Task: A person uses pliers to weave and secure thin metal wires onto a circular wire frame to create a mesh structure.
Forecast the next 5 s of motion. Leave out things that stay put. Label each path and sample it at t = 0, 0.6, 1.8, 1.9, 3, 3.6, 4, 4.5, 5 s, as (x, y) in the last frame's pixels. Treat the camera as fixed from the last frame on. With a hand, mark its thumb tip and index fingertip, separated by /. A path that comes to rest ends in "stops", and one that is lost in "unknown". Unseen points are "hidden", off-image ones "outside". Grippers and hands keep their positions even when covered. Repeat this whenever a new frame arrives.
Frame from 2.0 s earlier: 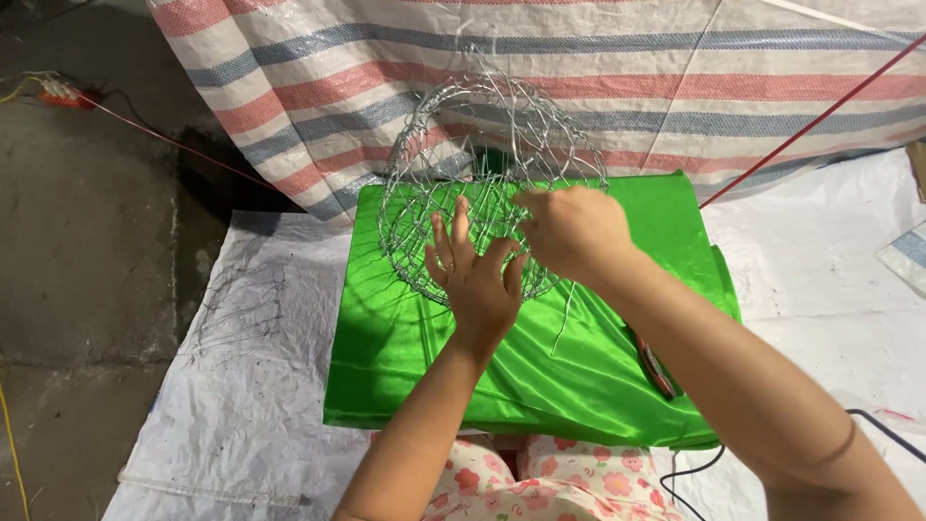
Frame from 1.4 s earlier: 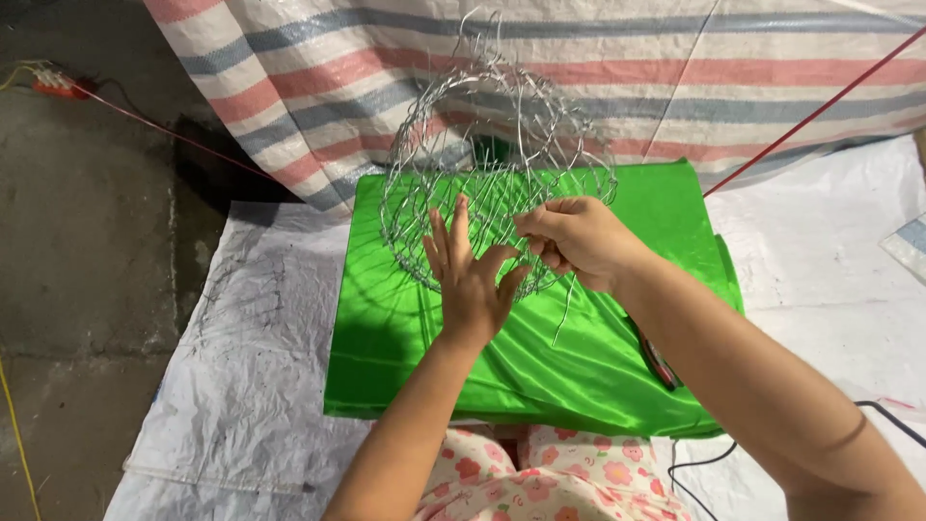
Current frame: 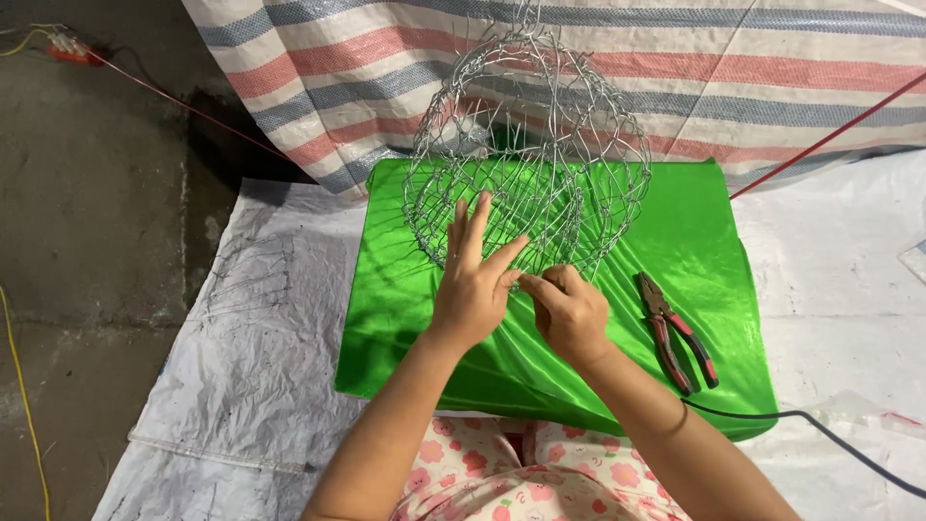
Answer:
left hand: (522, 263)/(527, 239) (524, 269)/(524, 252) (520, 277)/(517, 268) (518, 275)/(514, 270) (507, 250)/(511, 268) (523, 270)/(514, 276) (536, 281)/(526, 273) (527, 281)/(531, 278) (521, 315)/(526, 298)
right hand: (535, 279)/(520, 279) (554, 272)/(541, 257) (534, 275)/(535, 274) (532, 274)/(535, 274) (556, 239)/(552, 243) (521, 254)/(522, 206) (542, 252)/(548, 219) (556, 330)/(561, 292) (536, 376)/(524, 364)

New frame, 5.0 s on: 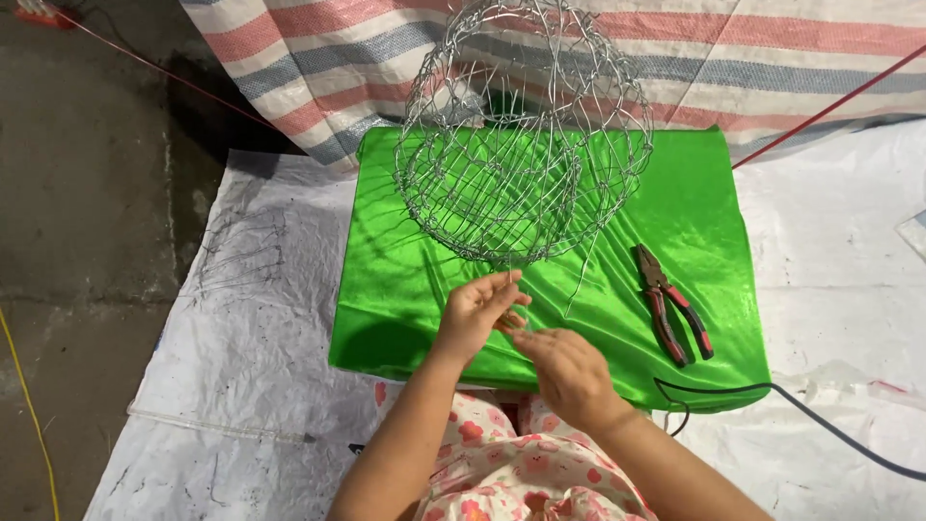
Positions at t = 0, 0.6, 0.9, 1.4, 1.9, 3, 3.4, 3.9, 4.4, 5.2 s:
silver wire mesh basket: (524, 130) (522, 132) (522, 133) (533, 138) (523, 137) (532, 142) (533, 144) (533, 143) (527, 145) (522, 151)
left hand: (513, 290)/(519, 273) (527, 294)/(492, 242) (524, 292)/(504, 263) (528, 284)/(510, 268) (512, 270)/(510, 267) (525, 277)/(515, 273) (529, 277)/(515, 276) (529, 281)/(519, 278) (522, 287)/(512, 272) (523, 292)/(510, 267)
right hand: (528, 350)/(516, 339) (543, 313)/(510, 320) (515, 331)/(508, 309) (525, 299)/(519, 284) (544, 286)/(532, 274) (533, 275)/(523, 287) (539, 293)/(539, 288) (540, 301)/(548, 285) (534, 293)/(541, 285) (535, 277)/(522, 259)

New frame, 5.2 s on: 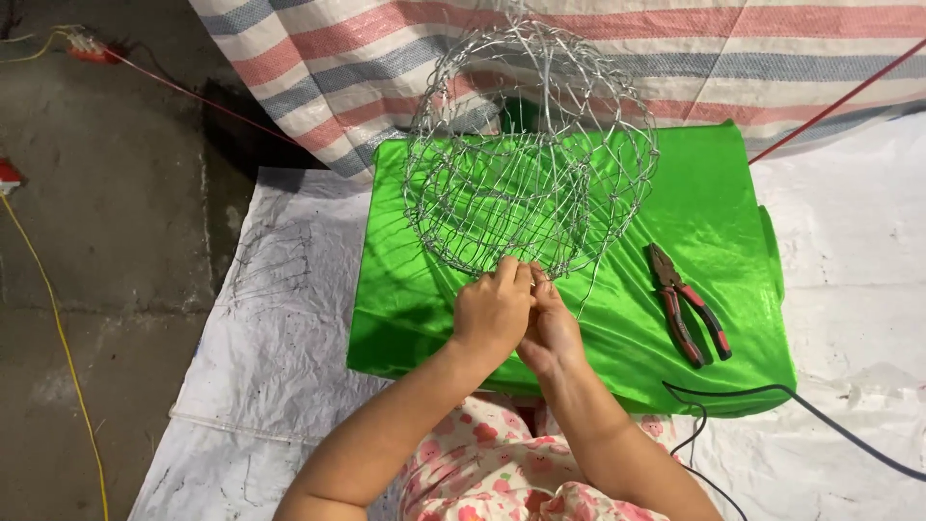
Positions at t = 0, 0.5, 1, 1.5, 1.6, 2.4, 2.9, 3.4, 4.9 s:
left hand: (533, 292)/(520, 267) (529, 279)/(526, 260) (544, 264)/(533, 254) (537, 259)/(532, 257) (538, 260)/(533, 257) (502, 270)/(503, 273) (507, 275)/(508, 265) (502, 281)/(479, 269) (529, 281)/(491, 268)
right hand: (546, 277)/(533, 259) (545, 270)/(534, 258) (529, 275)/(535, 283) (546, 256)/(561, 241) (540, 252)/(558, 234) (546, 257)/(552, 257) (538, 273)/(537, 270) (548, 273)/(552, 273) (558, 289)/(575, 289)

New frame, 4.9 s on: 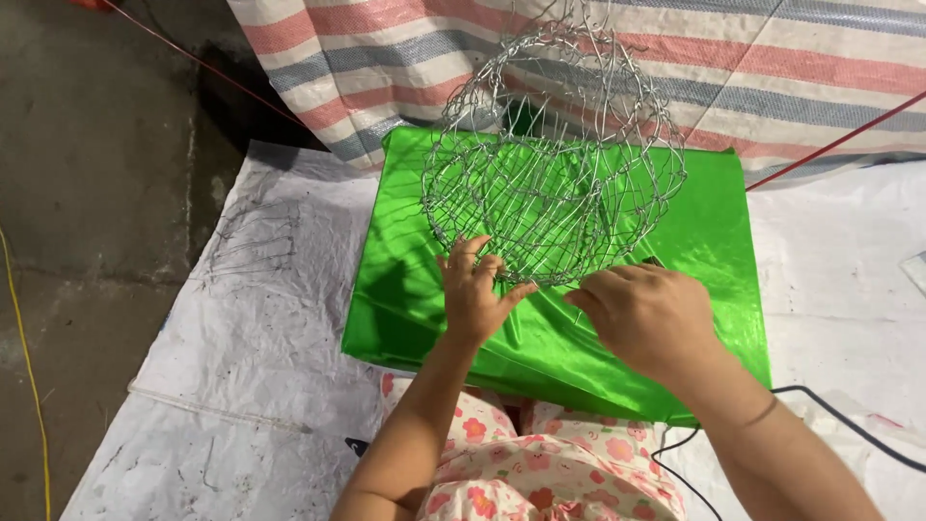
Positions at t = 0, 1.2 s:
left hand: (537, 286)/(500, 270) (548, 301)/(552, 292)
right hand: (577, 294)/(593, 295) (567, 304)/(566, 300)

